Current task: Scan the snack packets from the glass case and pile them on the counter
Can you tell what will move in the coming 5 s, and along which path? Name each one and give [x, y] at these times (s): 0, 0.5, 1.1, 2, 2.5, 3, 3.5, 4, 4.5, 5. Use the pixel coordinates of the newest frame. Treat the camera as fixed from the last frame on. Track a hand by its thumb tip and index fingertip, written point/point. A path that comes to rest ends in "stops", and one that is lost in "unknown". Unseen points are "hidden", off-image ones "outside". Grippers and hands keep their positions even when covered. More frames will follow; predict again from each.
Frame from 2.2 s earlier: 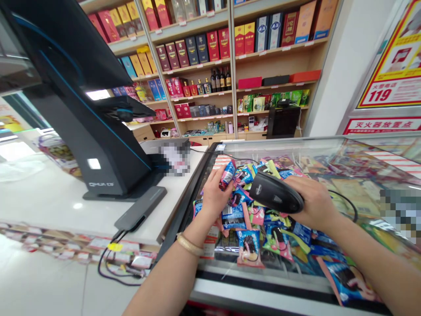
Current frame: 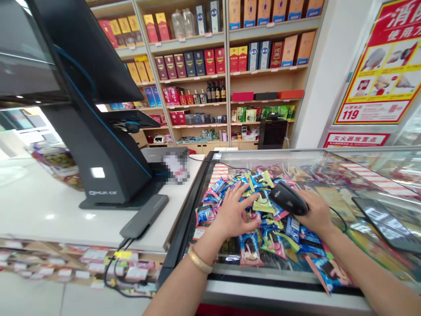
black handheld barcode scanner: [288, 199] [293, 196] [292, 191] [284, 205] [289, 203] [294, 205] [290, 204] [288, 205] [286, 207] [282, 207]
blue and pink snack packet: [206, 215] [208, 215] [219, 178] [230, 187] [181, 180] [168, 188] stops
blue and pink snack packet: hidden hidden hidden hidden [218, 189] [218, 189] [219, 188] [218, 184] [218, 179] [233, 186]
left hand: [258, 223]/[259, 195] [205, 224]/[209, 205] [228, 182]/[216, 172] [235, 197]/[232, 180] [185, 180]/[174, 177] [174, 186]/[161, 181] [219, 192]/[213, 180] [223, 191]/[217, 180] [222, 182]/[211, 174] [233, 193]/[231, 189]
right hand: [290, 204]/[289, 195] [294, 201]/[291, 193] [291, 196]/[287, 187] [288, 207]/[281, 204] [290, 207]/[287, 199] [293, 212]/[289, 200] [291, 208]/[287, 199] [290, 209]/[285, 200] [290, 208]/[284, 202] [287, 209]/[280, 203]

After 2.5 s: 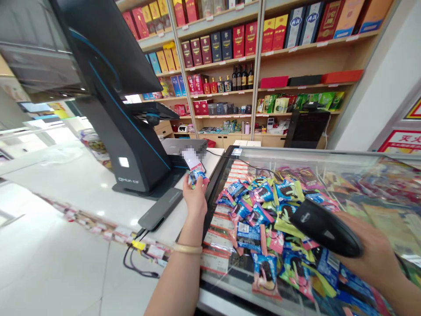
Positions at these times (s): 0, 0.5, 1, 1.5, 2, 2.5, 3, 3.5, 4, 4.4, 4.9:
black handheld barcode scanner: [326, 228] [332, 229] [327, 229] [325, 231] [322, 234] [316, 234] [319, 233] [329, 233] [327, 232] [323, 231] [321, 233]
blue and pink snack packet: [197, 176] [184, 182] stops
blue and pink snack packet: [235, 189] [235, 189] [235, 188] [235, 184] [235, 180] [252, 191] [243, 186] [194, 184] stops
left hand: [200, 176]/[190, 172] [190, 180]/[178, 173] [235, 194]/[230, 179] [240, 194]/[234, 180] [239, 185]/[228, 173] [252, 200]/[250, 195] [247, 194]/[240, 187] [196, 183]/[193, 183] [194, 181]/[195, 177] [234, 189]/[228, 182] [235, 194]/[229, 185]
right hand: [327, 234]/[324, 223] [329, 238]/[326, 222] [327, 234]/[324, 222] [327, 237]/[320, 224] [328, 236]/[319, 228] [324, 238]/[314, 228] [324, 239]/[315, 227] [332, 236]/[325, 225] [329, 236]/[323, 225] [326, 237]/[319, 225] [327, 237]/[317, 225]

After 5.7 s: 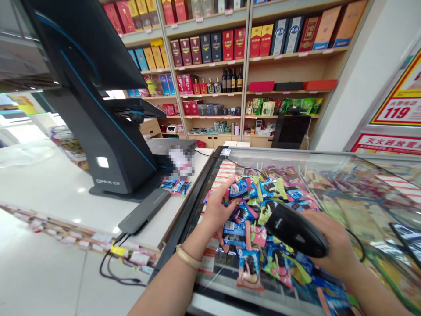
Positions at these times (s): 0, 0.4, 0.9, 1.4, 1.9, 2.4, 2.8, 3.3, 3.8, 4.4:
blue and pink snack packet: [239, 188] [236, 187] [229, 187] [219, 185] [221, 180] [232, 185] [231, 184] [167, 183] hidden hidden
left hand: [236, 201]/[236, 182] [237, 195]/[231, 179] [223, 184]/[219, 184] [215, 182]/[209, 184] [213, 181]/[206, 185] [223, 185]/[217, 188] [222, 184]/[216, 186] [162, 182]/[156, 183] [212, 195]/[211, 180] [218, 206]/[214, 190]

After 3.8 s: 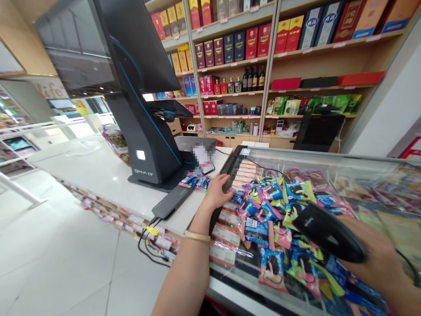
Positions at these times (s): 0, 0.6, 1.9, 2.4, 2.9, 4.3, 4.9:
black handheld barcode scanner: [329, 233] [327, 233] [323, 234] [336, 234] [340, 232] [323, 234] [317, 238]
blue and pink snack packet: [237, 197] [238, 192] [260, 194] [207, 168] [179, 178] stops
blue and pink snack packet: hidden hidden hidden [248, 208] [248, 208] [257, 185] [269, 198]
left hand: [232, 191]/[231, 177] [238, 202]/[234, 186] [263, 198]/[256, 194] [207, 169]/[200, 173] [204, 169]/[196, 164] [261, 191]/[258, 178] [270, 209]/[273, 187]
right hand: [333, 240]/[324, 226] [331, 239]/[322, 226] [324, 240]/[317, 228] [338, 235]/[331, 226] [338, 234]/[334, 223] [327, 238]/[321, 228] [322, 240]/[314, 229]

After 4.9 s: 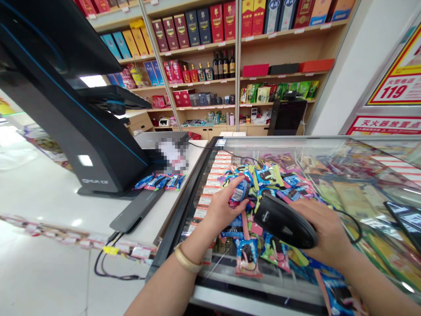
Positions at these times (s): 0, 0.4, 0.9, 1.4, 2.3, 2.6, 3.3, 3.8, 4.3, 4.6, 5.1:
black handheld barcode scanner: [285, 222] [284, 221] [298, 217] [298, 214] [295, 214] [295, 214] [303, 219] [298, 220] [307, 215] [311, 214] [308, 212]
blue and pink snack packet: [240, 190] [241, 191] [178, 170] [164, 176] hidden hidden hidden hidden hidden hidden hidden
blue and pink snack packet: [234, 227] [234, 227] [234, 227] [234, 227] [236, 226] [238, 225] [223, 183] [224, 183] [153, 174] [155, 176] hidden
left hand: [244, 200]/[245, 178] [247, 201]/[248, 179] [190, 171]/[172, 160] [175, 177]/[155, 165] [236, 243]/[227, 227] [232, 240]/[229, 223] [229, 190]/[223, 181] [230, 189]/[225, 180] [164, 170]/[159, 172] [158, 176]/[153, 172] [227, 189]/[222, 184]
right hand: [289, 223]/[282, 214] [290, 223]/[281, 214] [300, 218]/[294, 209] [300, 216]/[296, 212] [299, 218]/[291, 208] [299, 218]/[292, 209] [300, 224]/[286, 208] [298, 224]/[286, 213] [306, 221]/[303, 204] [309, 217]/[305, 206] [305, 213]/[302, 203]

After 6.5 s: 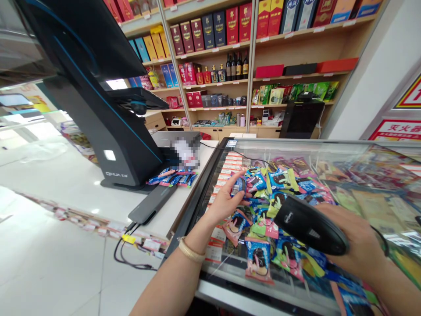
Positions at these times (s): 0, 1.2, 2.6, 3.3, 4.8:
blue and pink snack packet: [236, 226] [236, 226] [240, 220] [241, 189] [205, 173]
left hand: [247, 193]/[248, 172] [246, 195]/[236, 166] [244, 234]/[238, 211] [239, 184]/[245, 182] [204, 170]/[210, 170]

